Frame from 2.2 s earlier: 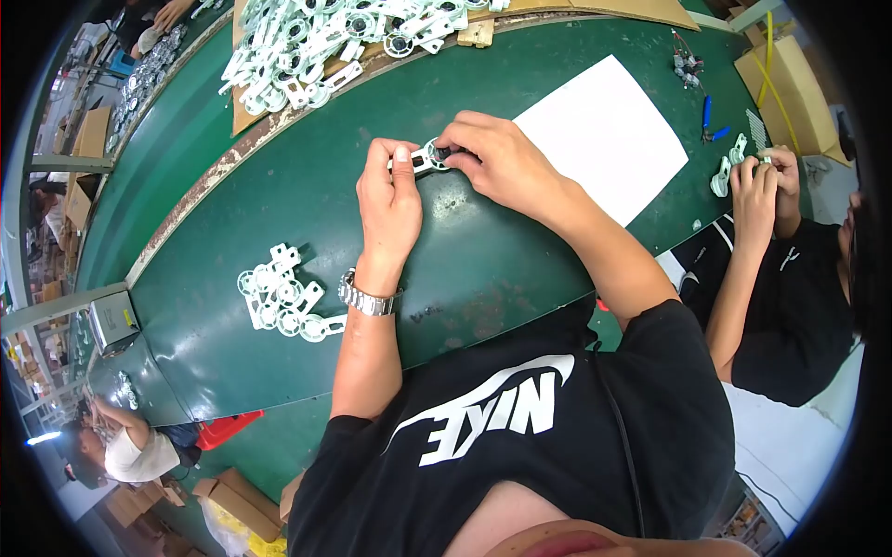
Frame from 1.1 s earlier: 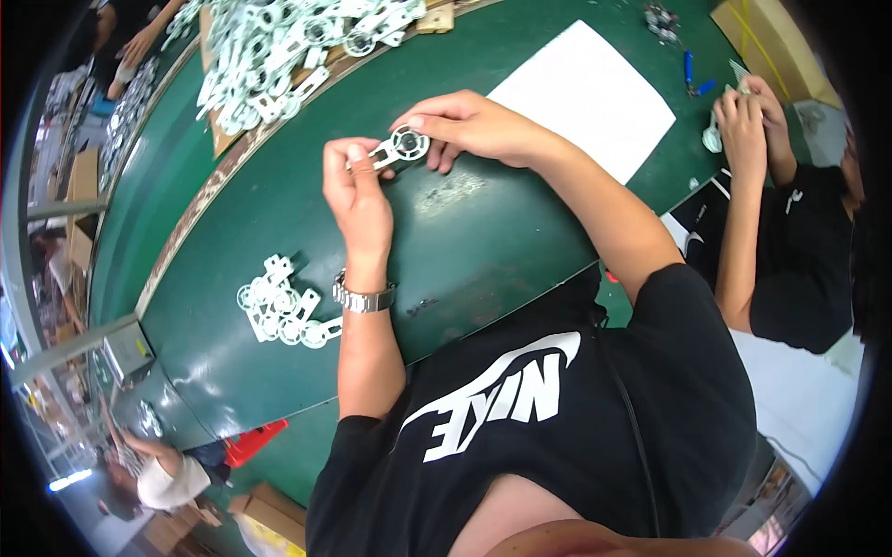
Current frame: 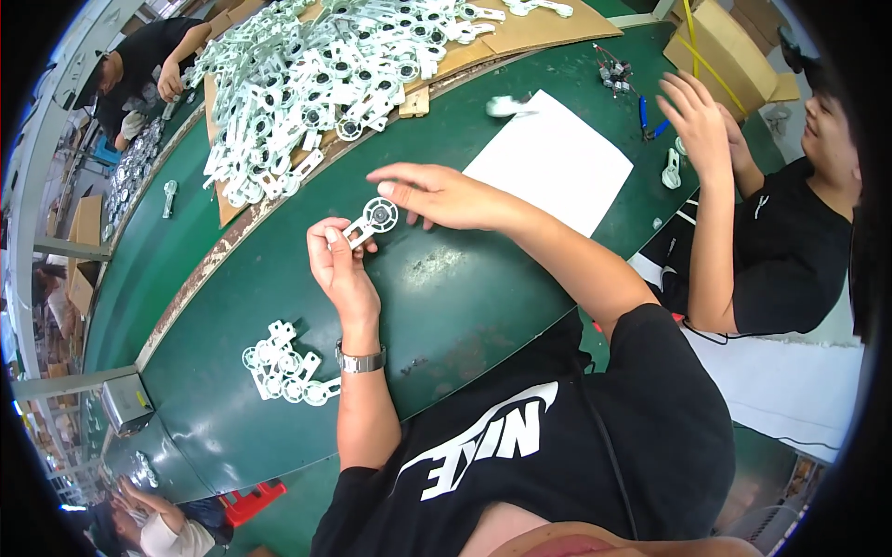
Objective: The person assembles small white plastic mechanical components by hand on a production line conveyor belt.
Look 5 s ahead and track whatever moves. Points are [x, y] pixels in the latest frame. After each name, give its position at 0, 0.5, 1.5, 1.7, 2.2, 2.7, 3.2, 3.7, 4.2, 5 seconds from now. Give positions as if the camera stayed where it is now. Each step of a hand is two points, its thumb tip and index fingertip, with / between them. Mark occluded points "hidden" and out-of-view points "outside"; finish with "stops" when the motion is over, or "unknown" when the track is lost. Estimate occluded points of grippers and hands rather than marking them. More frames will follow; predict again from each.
white plastic bracket with ring end: [369, 223] [336, 122] hidden hidden hidden hidden hidden hidden hidden hidden
white plastic bracket with ring end: [510, 106] [476, 101] [401, 96] hidden hidden hidden hidden hidden hidden hidden
white plastic bracket with ring end: hidden hidden hidden hidden hidden hidden [290, 264] [351, 227] [351, 230] [353, 223]
small motor with wires: hidden hidden hidden hidden hidden hidden hidden hidden [622, 93] [410, 211]
white plastic bracket with ring end: [301, 377] [301, 377] [301, 377] [301, 377] [301, 377] [300, 357] [269, 339] stops
white plastic bracket with ring end: [323, 391] [323, 391] [323, 391] [323, 391] [323, 391] [324, 375] [298, 338] stops
left hand: [328, 226]/[344, 224] [325, 225]/[333, 211] [352, 216]/[357, 209] [353, 217]/[355, 210] [372, 239]/[358, 220] [342, 367]/[293, 331] [317, 255]/[326, 251] [370, 224]/[377, 221] [369, 228]/[377, 224] [342, 226]/[356, 212]
right hand: [383, 188]/[372, 184] [340, 109]/[359, 119] [429, 94]/[402, 77] [338, 45]/[290, 33] [384, 227]/[366, 208] [434, 273]/[413, 259] [470, 193]/[459, 177] [625, 101]/[621, 86] [612, 100]/[620, 98] [393, 215]/[397, 211]

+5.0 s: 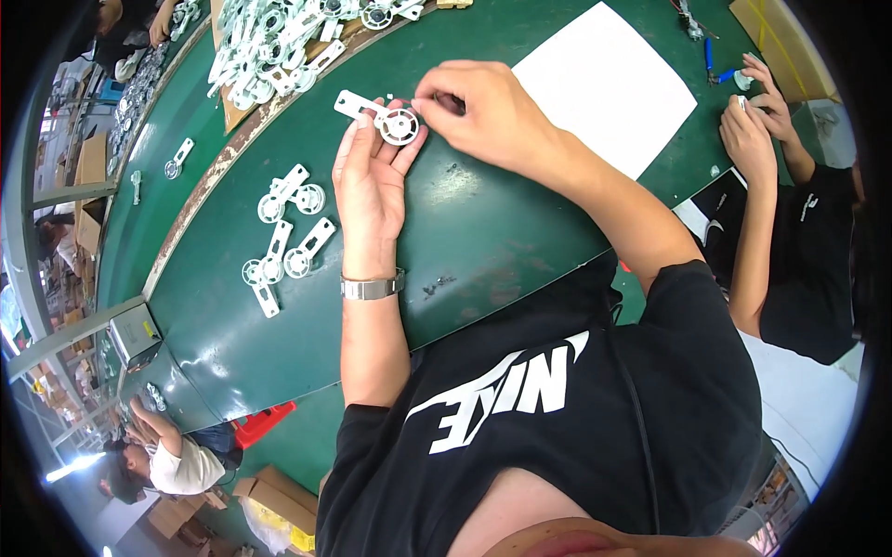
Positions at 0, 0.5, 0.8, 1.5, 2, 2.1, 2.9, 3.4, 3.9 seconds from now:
small motor with wires: [449, 103] [449, 120] [450, 130] [442, 122] [436, 116] [435, 115] [453, 133] [455, 130] [427, 131]
left hand: [364, 118]/[381, 104] [378, 119]/[396, 105] [380, 118]/[397, 104] [387, 121]/[402, 108] [378, 122]/[388, 111] [380, 122]/[388, 111] [398, 125]/[395, 108] [393, 129]/[401, 115] [370, 128]/[373, 127]
right hand: [427, 106]/[433, 102] [433, 133]/[431, 126] [431, 132]/[436, 134] [426, 131]/[433, 130] [439, 125]/[422, 94] [434, 122]/[418, 96] [434, 128]/[434, 124] [429, 129]/[425, 122] [422, 141]/[426, 116]

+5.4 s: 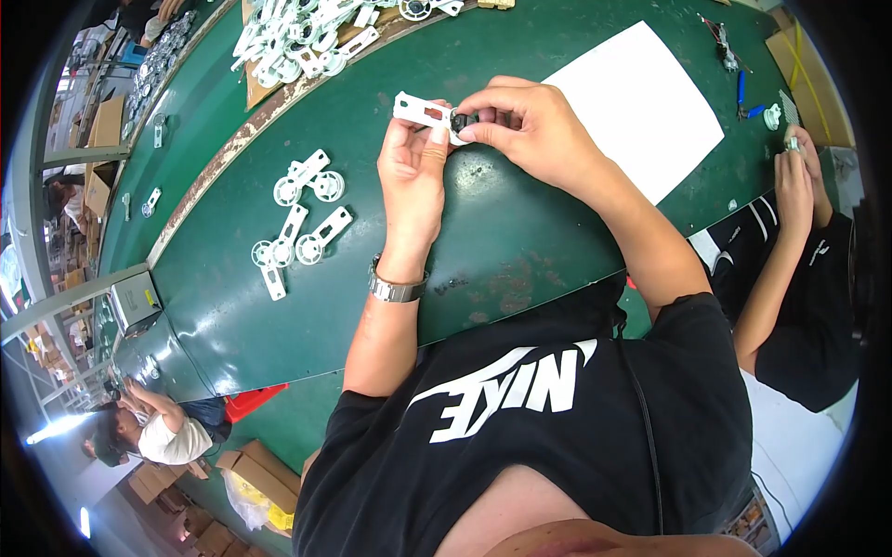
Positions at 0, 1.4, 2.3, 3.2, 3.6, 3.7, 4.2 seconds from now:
white plastic bracket with ring end: [433, 116] [411, 115] [439, 124] [439, 122] [430, 117] [432, 117] [433, 11]
small motor with wires: [464, 123] [443, 121] [468, 133] [470, 128] [462, 123] [465, 125] hidden
left hand: [440, 125]/[437, 104] [425, 127]/[418, 102] [452, 134]/[448, 108] [450, 133]/[441, 106] [441, 128]/[433, 102] [444, 128]/[436, 101] [423, 116]/[407, 100]
right hand: [470, 134]/[465, 111] [457, 127]/[452, 113] [469, 127]/[465, 120] [467, 122]/[452, 117] [459, 131]/[441, 115] [460, 128]/[443, 115] [462, 3]/outside

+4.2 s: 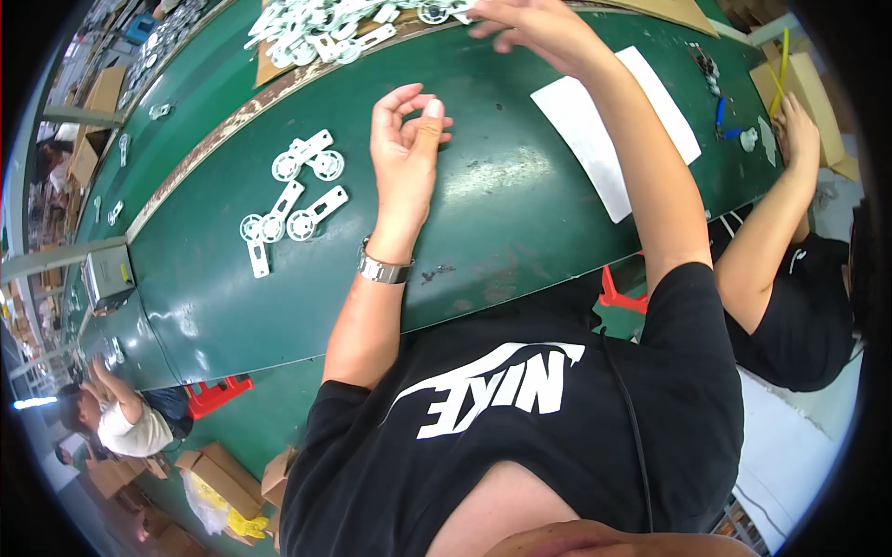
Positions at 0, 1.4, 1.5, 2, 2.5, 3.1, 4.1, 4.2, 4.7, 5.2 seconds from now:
white plastic bracket with ring end: [302, 153] [405, 95] [425, 108] [444, 106] [436, 112] [435, 112] [433, 111] [434, 110] [442, 113] [443, 114]
small motor with wires: hidden hidden hidden [728, 65] [507, 76] [506, 122] [502, 135] [503, 135] [502, 137] [502, 142]
left hand: [443, 102]/[428, 88] [409, 102]/[398, 84] [433, 111]/[424, 94] [434, 99]/[446, 97] [439, 101]/[439, 106] [418, 99]/[440, 100] [417, 101]/[440, 100] [418, 101]/[441, 100] [425, 103]/[448, 101] [429, 105]/[451, 104]
right hand: [492, 10]/outside [717, 93]/[726, 93] [707, 86]/[721, 89] [729, 51]/[727, 49] [503, 72]/[494, 70] [484, 113]/[482, 110] [477, 124]/[478, 124] stops

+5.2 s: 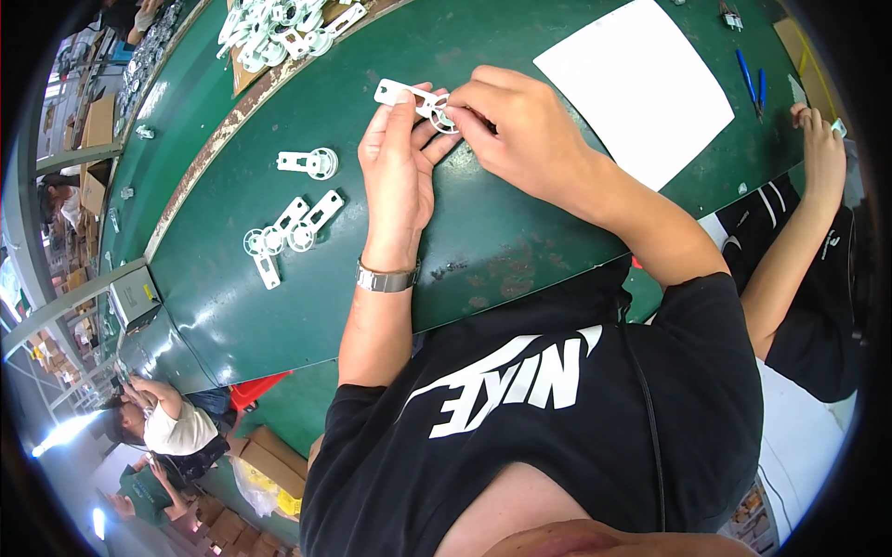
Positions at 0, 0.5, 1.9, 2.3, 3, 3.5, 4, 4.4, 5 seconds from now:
small motor with wires: [489, 125] hidden [467, 152] [470, 151] [465, 117] [455, 108] [443, 105] stops
left hand: [402, 96]/[428, 88] [402, 95]/[429, 87] [414, 97]/[426, 86] [417, 96]/[414, 78] [421, 99]/[411, 77] [420, 98]/[417, 78] [408, 98]/[402, 76] [400, 100]/[404, 78] [413, 104]/[415, 87]
right hand: [462, 114]/[461, 110] [464, 111]/[465, 107] [463, 131]/[463, 91] [470, 173]/[483, 144] [460, 126]/[447, 111] [462, 116]/[465, 97] [452, 119]/[457, 103] [450, 108]/[453, 85] [453, 105]/[445, 92]

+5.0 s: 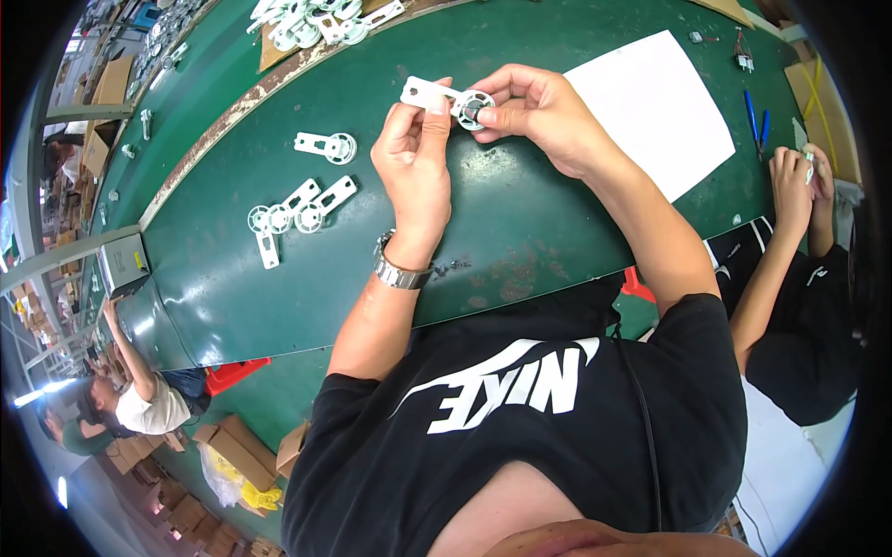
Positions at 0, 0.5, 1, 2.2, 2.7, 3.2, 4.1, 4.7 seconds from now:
white plastic bracket with ring end: [447, 102] [443, 95] [442, 81] hidden hidden hidden hidden hidden
white plastic bracket with ring end: [325, 146] [325, 146] [325, 146] [420, 74] [471, 101] [459, 89] [444, 80] [449, 80]
small motor with wires: [695, 36] [695, 36] [695, 36] [684, 33] [629, 38] [499, 73] [520, 117] [531, 103]
left hand: [443, 102]/[446, 87] [433, 98]/[437, 78] [410, 86]/[412, 80] [411, 82]/[418, 65] [455, 121]/[441, 90] [473, 102]/[449, 106] [431, 78]/[451, 69] [439, 86]/[457, 72]
right hand: [479, 109]/[471, 97] [481, 86]/[462, 84] [475, 77]/[464, 93] [681, 29]/[697, 30] [564, 3]/[558, 7] [495, 75]/[494, 80] [487, 106]/[490, 106] [493, 94]/[496, 91]

